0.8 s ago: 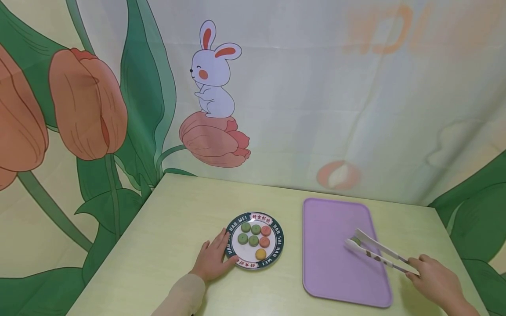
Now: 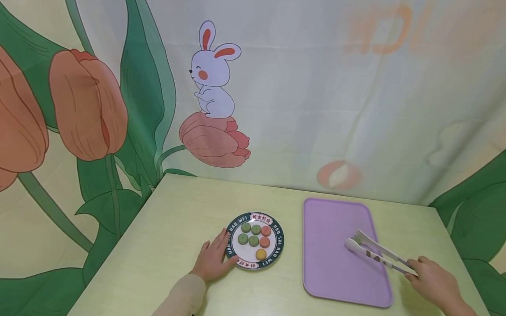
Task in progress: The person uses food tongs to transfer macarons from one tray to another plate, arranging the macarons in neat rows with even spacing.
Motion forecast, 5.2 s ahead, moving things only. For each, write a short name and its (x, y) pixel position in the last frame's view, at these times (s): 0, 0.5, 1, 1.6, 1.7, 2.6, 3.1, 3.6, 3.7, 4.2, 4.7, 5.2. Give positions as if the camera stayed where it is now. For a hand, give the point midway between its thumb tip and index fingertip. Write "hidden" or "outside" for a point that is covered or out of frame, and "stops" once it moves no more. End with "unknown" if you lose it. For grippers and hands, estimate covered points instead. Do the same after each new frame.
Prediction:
white food tongs: (385, 255) (385, 256) (384, 255) (381, 252) (379, 251) (364, 249) (356, 248) (346, 247) (344, 247) (338, 246) (331, 248) (325, 248)
green macaron: (357, 241) (356, 241) (356, 240) (351, 237) (350, 236) (335, 235) (328, 234) (317, 234) (315, 234) (309, 235) (302, 237) (297, 239)
right hand: (383, 259) (383, 259) (382, 259) (379, 255) (377, 255) (364, 251) (358, 248) (349, 247) (347, 247) (342, 246) (335, 247) (330, 247)

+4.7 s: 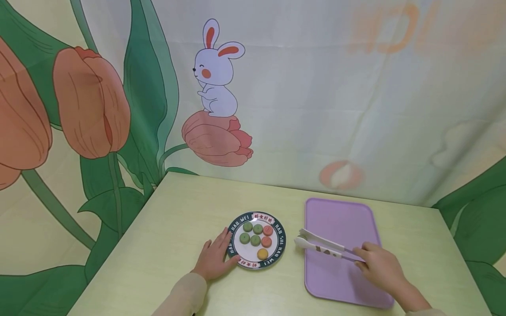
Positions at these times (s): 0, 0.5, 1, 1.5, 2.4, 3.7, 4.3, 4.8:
white food tongs: (333, 248) (327, 248) (321, 248) (315, 248) (304, 249) (289, 251) (284, 251) (282, 250)
green macaron: (304, 237) (298, 239) (293, 239) (286, 240) (276, 241) (260, 245) (256, 247) (254, 248)
right hand: (337, 248) (332, 248) (326, 248) (321, 248) (312, 247) (296, 247) (293, 246) (292, 244)

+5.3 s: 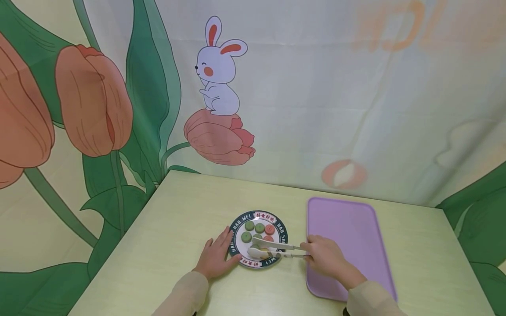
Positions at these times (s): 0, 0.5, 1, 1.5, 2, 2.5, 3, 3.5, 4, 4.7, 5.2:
white food tongs: (282, 249) (287, 247) (297, 242) (306, 242) (314, 242) (323, 242) (334, 242) (344, 242) (353, 243) (364, 245) (373, 246)
right hand: (292, 243) (297, 241) (307, 241) (315, 243) (320, 243) (327, 244) (336, 244) (345, 247) (352, 249) (363, 253) (371, 254)

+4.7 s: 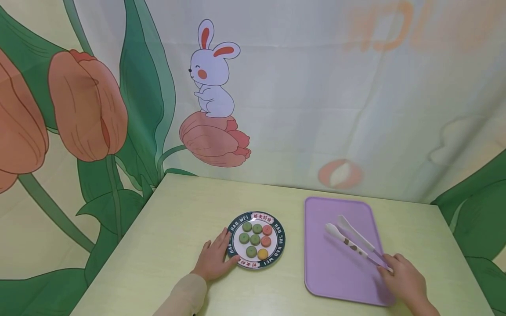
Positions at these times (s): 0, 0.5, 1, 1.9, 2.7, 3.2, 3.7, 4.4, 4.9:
white food tongs: (361, 243) (369, 243) (378, 243) (391, 244) (400, 244) (403, 245) stops
right hand: (360, 251) (368, 252) (376, 253) (385, 255) (390, 255) (393, 255) (393, 256) stops

